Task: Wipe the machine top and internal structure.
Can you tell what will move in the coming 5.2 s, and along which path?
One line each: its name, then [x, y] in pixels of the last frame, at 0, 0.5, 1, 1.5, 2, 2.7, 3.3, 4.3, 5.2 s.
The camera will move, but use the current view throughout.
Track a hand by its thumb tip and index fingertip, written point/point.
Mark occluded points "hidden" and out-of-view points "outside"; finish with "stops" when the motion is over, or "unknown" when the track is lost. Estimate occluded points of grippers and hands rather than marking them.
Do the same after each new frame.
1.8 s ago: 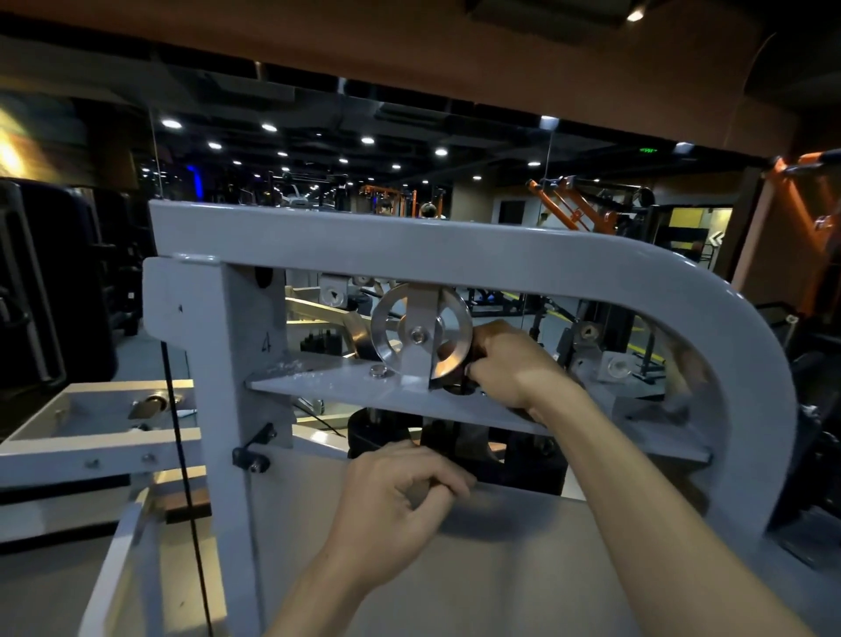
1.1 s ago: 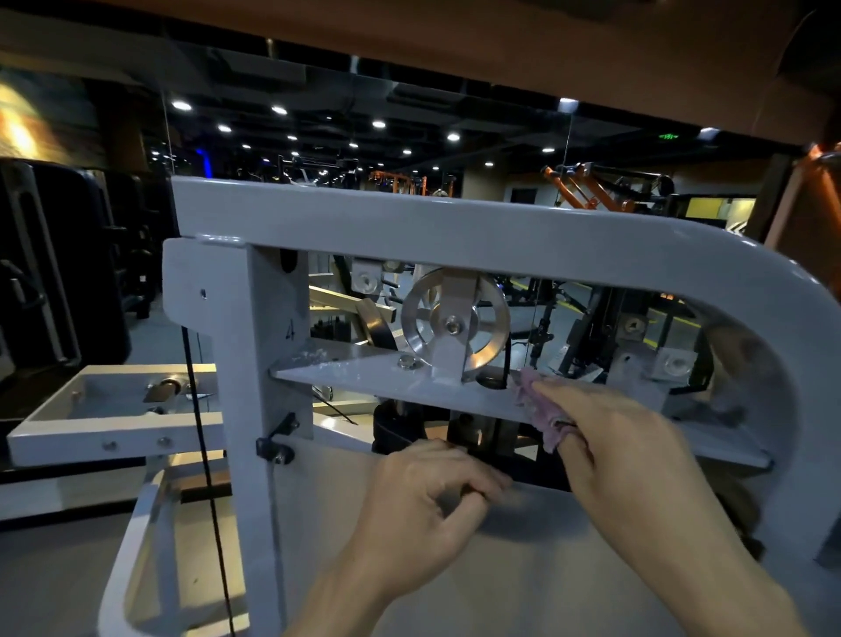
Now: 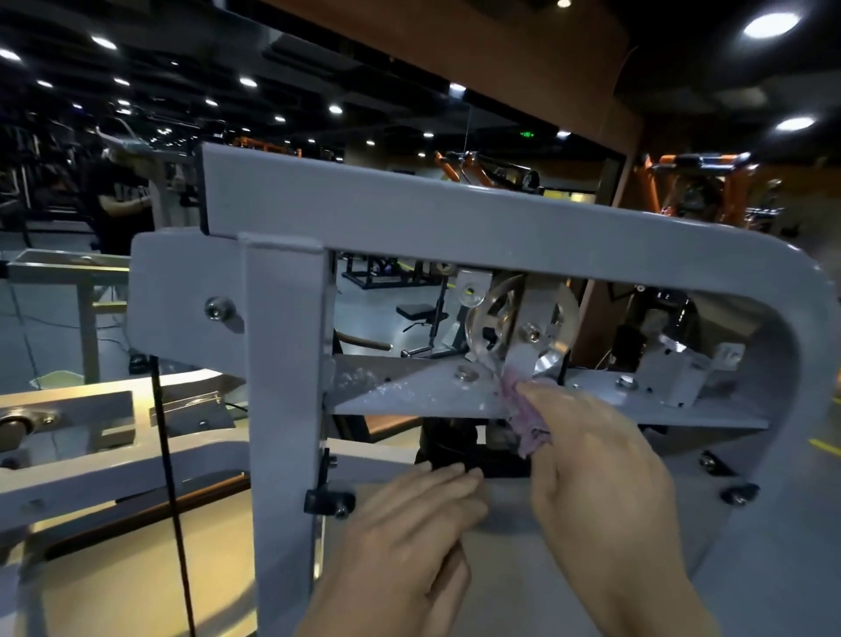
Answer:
small purple cleaning cloth: [523, 414] [505, 411] [476, 399] [483, 406] [422, 398] [384, 395] [351, 361] [448, 422] [355, 338]
left hand: [456, 546]/[498, 519] [434, 532]/[469, 505] [426, 541]/[467, 520] [425, 553]/[455, 534] [271, 504]/[301, 453] [288, 476]/[228, 372] [293, 477]/[235, 375] [292, 475]/[228, 371] [299, 481]/[242, 369]
right hand: [553, 441]/[530, 394] [552, 440]/[501, 396] [518, 445]/[477, 398] [510, 442]/[476, 392] [435, 419]/[419, 380] [399, 411]/[386, 365] [370, 378]/[347, 385] [458, 401]/[426, 373] [366, 366]/[343, 330]

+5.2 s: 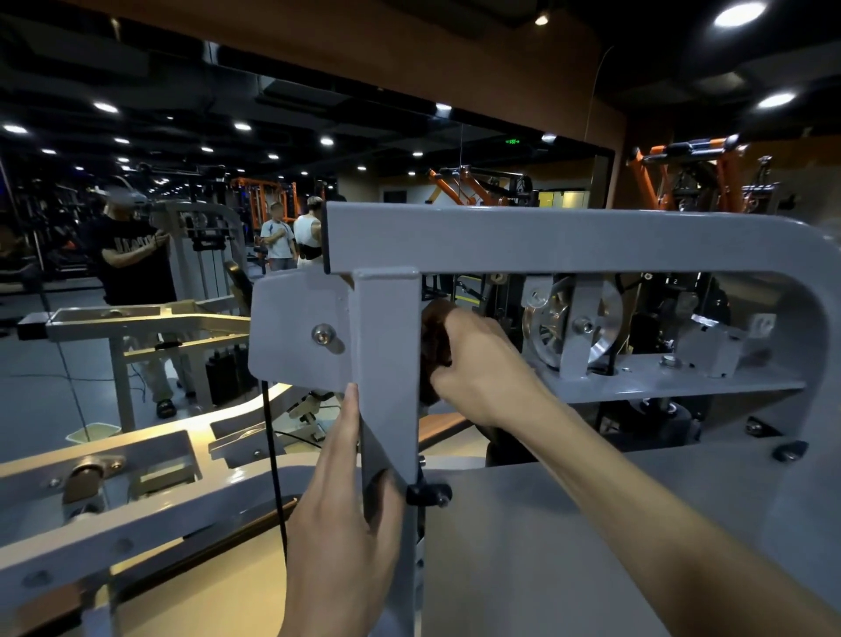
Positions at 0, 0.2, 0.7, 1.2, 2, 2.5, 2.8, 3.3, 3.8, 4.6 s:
small purple cleaning cloth: [431, 348] [428, 339] [449, 347] [475, 356] [466, 482] [458, 343] [423, 364] [461, 376] [505, 389] [437, 318]
left hand: [406, 476]/[354, 383] [403, 479]/[357, 384] [396, 472]/[349, 379] [373, 531]/[378, 471] [463, 503]/[433, 439] [416, 437]/[423, 427] [405, 432]/[426, 428] [421, 430]/[432, 425] [438, 440]/[460, 430] [416, 434]/[426, 438]
right hand: [444, 371]/[420, 343] [425, 355]/[413, 325] [423, 351]/[412, 324] [466, 362]/[465, 336] [483, 480]/[505, 446] [470, 352]/[443, 337] [440, 357]/[428, 361] [500, 362]/[490, 358] [511, 361]/[519, 372] [447, 279]/[431, 293]

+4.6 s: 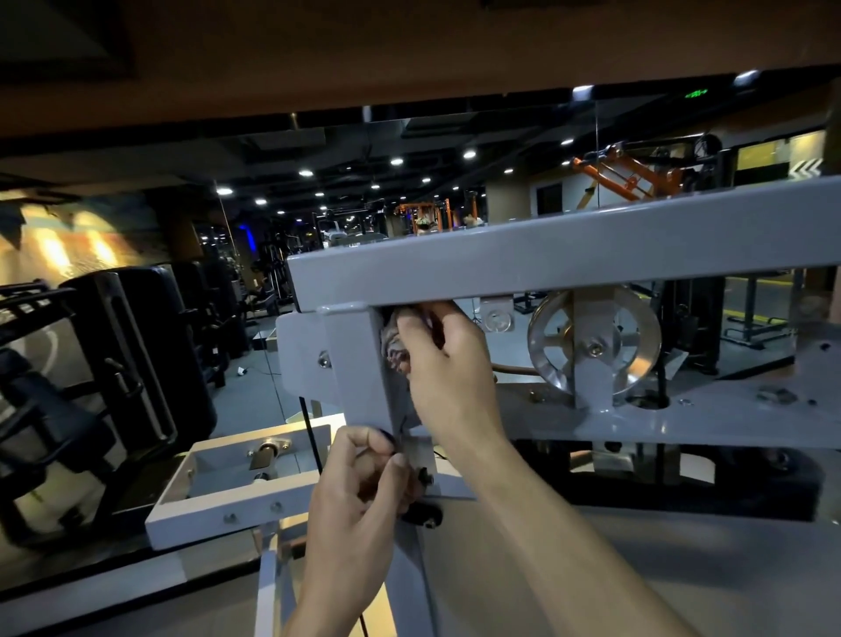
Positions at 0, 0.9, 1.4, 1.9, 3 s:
small purple cleaning cloth: [396, 345] [400, 336] [409, 380] [502, 372] [533, 435]
right hand: [403, 308]/[392, 322] [415, 307]/[420, 290] [425, 388]/[429, 391] [450, 408]/[477, 387] [509, 486]/[520, 447]

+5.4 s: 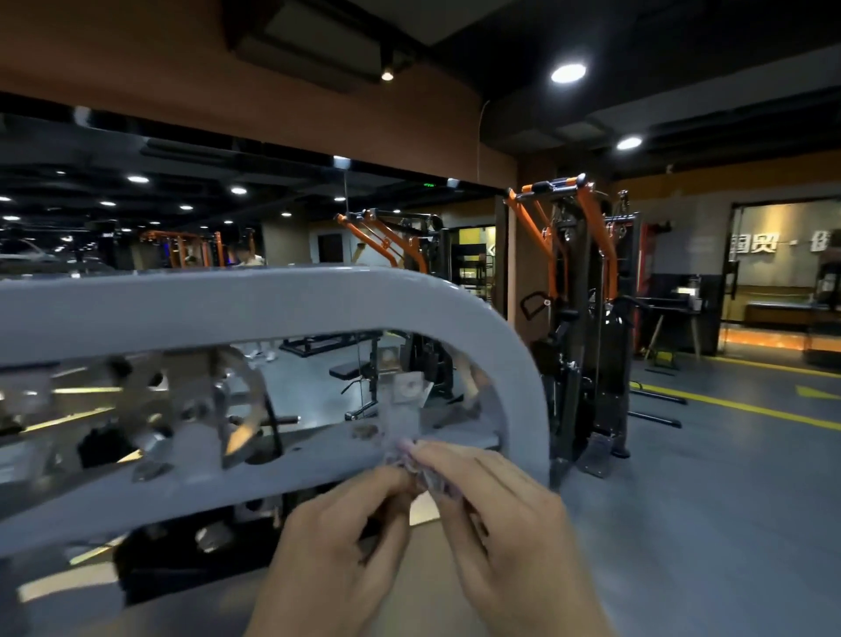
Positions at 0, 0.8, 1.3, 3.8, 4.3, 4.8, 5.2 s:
small purple cleaning cloth: [418, 466] [529, 421] [497, 366] hidden hidden [323, 242] [472, 281]
left hand: [407, 502]/[423, 485] [523, 417]/[527, 422] [534, 385]/[514, 410] unknown
right hand: [439, 489]/[414, 445] [530, 423]/[532, 407] [499, 378]/[481, 347] unknown

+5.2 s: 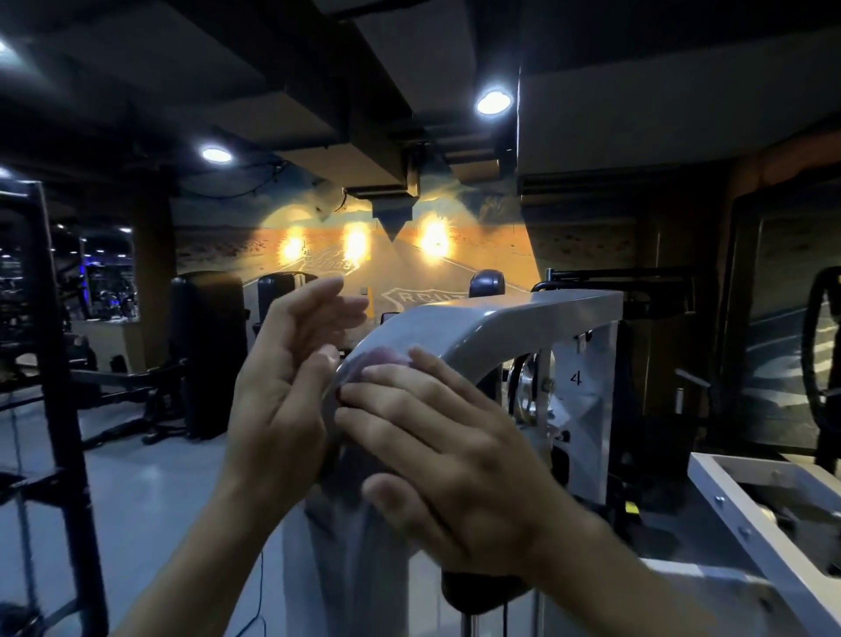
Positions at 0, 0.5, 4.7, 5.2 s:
small purple cleaning cloth: [374, 365] [339, 395] hidden hidden
left hand: [327, 350]/[337, 286] [272, 353]/[288, 299] unknown
right hand: [367, 458]/[345, 407] [303, 499]/[320, 448] unknown

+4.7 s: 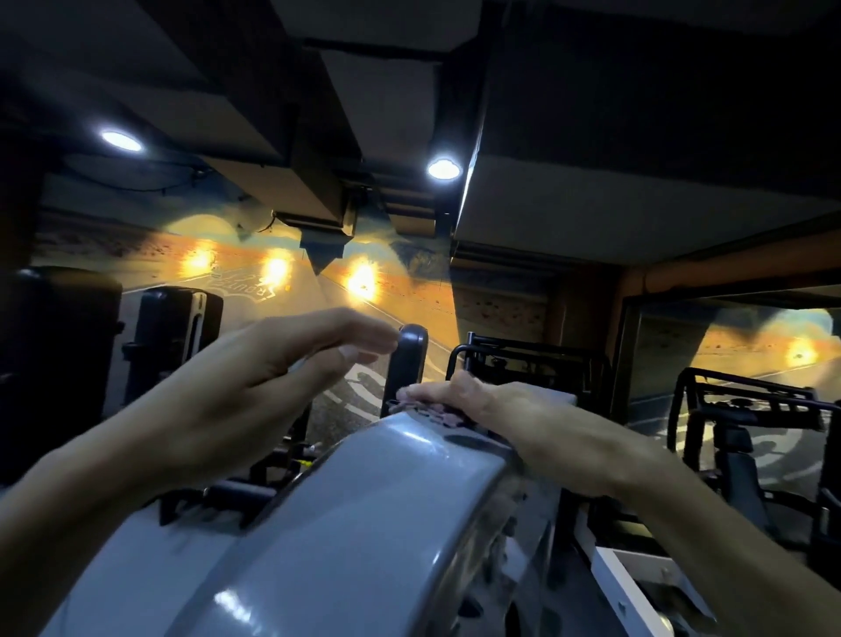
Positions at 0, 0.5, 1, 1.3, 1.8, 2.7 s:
small purple cleaning cloth: hidden hidden [509, 634] outside outside outside

